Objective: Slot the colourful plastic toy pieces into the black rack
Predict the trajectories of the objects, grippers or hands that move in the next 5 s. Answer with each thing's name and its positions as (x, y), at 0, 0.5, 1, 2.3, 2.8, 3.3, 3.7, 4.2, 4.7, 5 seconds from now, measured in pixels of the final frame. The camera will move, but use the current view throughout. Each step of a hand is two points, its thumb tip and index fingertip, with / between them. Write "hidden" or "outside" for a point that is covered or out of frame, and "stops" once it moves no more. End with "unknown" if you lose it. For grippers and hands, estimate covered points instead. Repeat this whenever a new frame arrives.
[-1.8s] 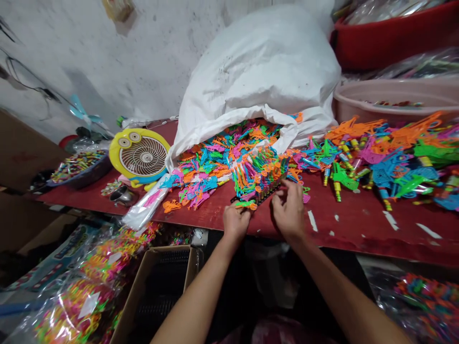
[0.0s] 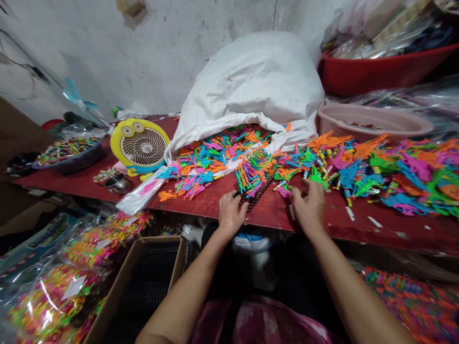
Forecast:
black rack filled with colourful toy pieces: (257, 180) (256, 175) (255, 173) (259, 189) stops
left hand: (247, 203)/(245, 197) (251, 205)/(249, 194) (250, 203)/(247, 201) (260, 224)/(256, 213) (255, 206)/(249, 205) (241, 206)/(244, 202) (238, 207)/(244, 203) (245, 207)/(246, 202) (240, 209)/(248, 204) (239, 210)/(248, 206)
right hand: (292, 187)/(297, 181) (256, 192)/(258, 195) (254, 193)/(256, 198) (270, 203)/(269, 196) (271, 199)/(273, 202) unknown

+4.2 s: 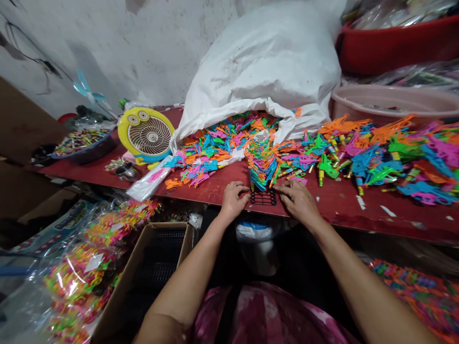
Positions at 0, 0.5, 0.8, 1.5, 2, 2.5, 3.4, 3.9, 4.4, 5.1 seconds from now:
black rack filled with colourful toy pieces: (263, 175) (263, 175) (262, 174) (257, 174) (242, 177) (241, 176) (241, 175) (240, 176) (243, 177) (245, 177)
blue and green toy piece bunch: hidden hidden hidden hidden hidden hidden hidden hidden (299, 146) (295, 176)
left hand: (248, 195)/(249, 190) (244, 196)/(251, 192) (243, 198)/(252, 194) (245, 202)/(253, 196) (267, 209)/(271, 199) (255, 173)/(257, 163) (254, 171)/(254, 170) (254, 170)/(252, 171) (256, 171)/(253, 173) (253, 202)/(245, 197)
right hand: (281, 192)/(272, 188) (282, 193)/(272, 187) (283, 193)/(272, 188) (277, 195)/(268, 187) (274, 183)/(263, 179) (254, 190)/(255, 192) (254, 190)/(254, 194) (255, 190)/(254, 193) (276, 166)/(280, 174) (282, 184)/(281, 191)

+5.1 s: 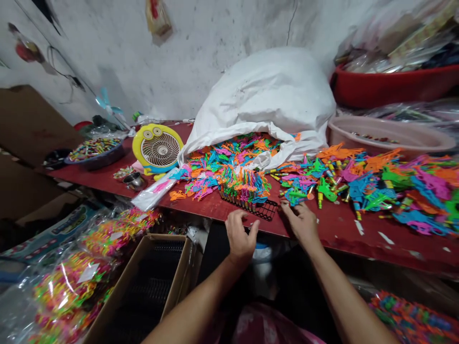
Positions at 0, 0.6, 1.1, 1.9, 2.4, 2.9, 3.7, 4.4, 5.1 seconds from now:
blue and green toy piece bunch: (295, 197) (273, 204) (276, 200) (273, 200) (275, 199) (276, 199) (265, 198) (249, 206) (241, 202)
left hand: (254, 219)/(247, 213) (232, 205)/(229, 193) (230, 200)/(234, 190) (235, 207)/(233, 201) (222, 212)/(224, 203) (211, 213)/(224, 207) (238, 216)/(240, 209) (235, 218)/(236, 212) (237, 221)/(235, 212)
right hand: (282, 203)/(282, 210) (266, 214)/(264, 217) (268, 211)/(270, 212) (265, 213)/(266, 212) (266, 212)/(272, 217) (267, 212)/(271, 215) (256, 209)/(258, 210) (244, 212)/(243, 209) (242, 210)/(241, 210)

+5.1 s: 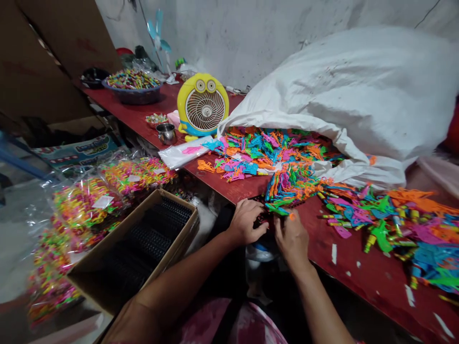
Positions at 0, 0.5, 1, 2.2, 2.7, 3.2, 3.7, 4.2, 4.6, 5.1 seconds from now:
black rack filled with colourful toy pieces: (289, 192) (295, 188) (294, 192) (296, 185) (293, 183) (285, 185) (288, 181) (284, 186) (288, 185) (287, 181)
blue and green toy piece bunch: (280, 206) (282, 200) (274, 197) hidden hidden hidden hidden hidden hidden hidden
left hand: (268, 224)/(269, 214) (284, 211)/(282, 198) (281, 200)/(280, 194) (282, 197)/(280, 190) (270, 205)/(268, 203) (274, 219)/(275, 217) (287, 199)/(284, 198) (278, 195)/(272, 198) stops
right hand: (278, 216)/(276, 215) (276, 212)/(274, 208) (286, 219)/(282, 213) (277, 202)/(275, 203) (278, 199)/(277, 202) (281, 205)/(281, 206) (279, 205)/(278, 204) (283, 209)/(278, 205) (284, 209)/(278, 205) (276, 201)/(273, 199)

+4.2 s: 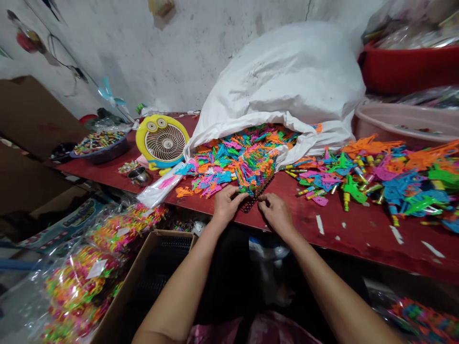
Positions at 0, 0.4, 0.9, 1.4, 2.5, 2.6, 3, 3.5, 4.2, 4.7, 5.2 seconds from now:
black rack filled with colourful toy pieces: (254, 182) (254, 180) (253, 177) (253, 175) (257, 170) (258, 171) (255, 169) (269, 178) (273, 182) (276, 189) (266, 186)
left hand: (248, 193)/(245, 197) (247, 192)/(244, 193) (247, 193)/(245, 194) (245, 199)/(240, 194) (249, 182)/(248, 183) (247, 183)/(245, 179) (242, 196)/(245, 199) (268, 213)/(269, 211) (265, 218)/(270, 212) (282, 231)/(287, 228) (259, 215)/(262, 207)
right hand: (262, 202)/(258, 200) (262, 202)/(258, 201) (251, 198)/(249, 197) (250, 195)/(250, 197) (249, 191)/(252, 189) (249, 189)/(252, 189) (250, 190)/(254, 193) (276, 200)/(278, 207) (276, 204)/(281, 215) (285, 210)/(284, 215) (282, 200)/(281, 200)

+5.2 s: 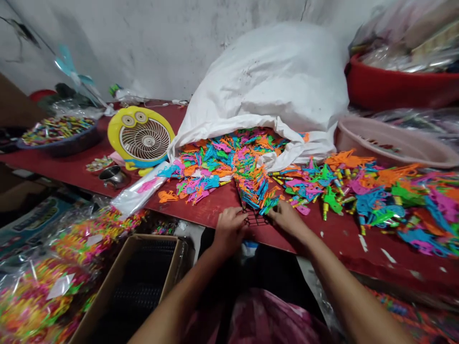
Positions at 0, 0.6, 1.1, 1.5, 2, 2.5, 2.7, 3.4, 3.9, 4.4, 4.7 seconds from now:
black rack filled with colourful toy pieces: (255, 194) (260, 202) (259, 201) (267, 205) (268, 207) (267, 203) (259, 199) (258, 199) (255, 200) (249, 201) (249, 198)
green and orange toy piece bunch: hidden hidden hidden hidden (303, 202) (303, 204) (310, 200) (325, 208) (317, 207) (281, 194) (273, 186)
left hand: (247, 225)/(249, 216) (279, 238)/(270, 236) (285, 231)/(284, 222) (269, 217)/(274, 210) (273, 226)/(280, 219) (290, 192)/(282, 175) (276, 182)/(271, 170) (276, 179)/(270, 164) (265, 193)/(251, 172) (272, 191)/(249, 178) (271, 191)/(251, 178)
right hand: (269, 208)/(267, 208) (302, 212)/(301, 204) (296, 199)/(302, 195) (293, 200)/(290, 199) (313, 219)/(303, 212) (311, 217)/(315, 205) (315, 215)/(317, 201) (314, 217)/(320, 228) (304, 216)/(316, 231) (273, 208)/(280, 220) (270, 206)/(270, 202)

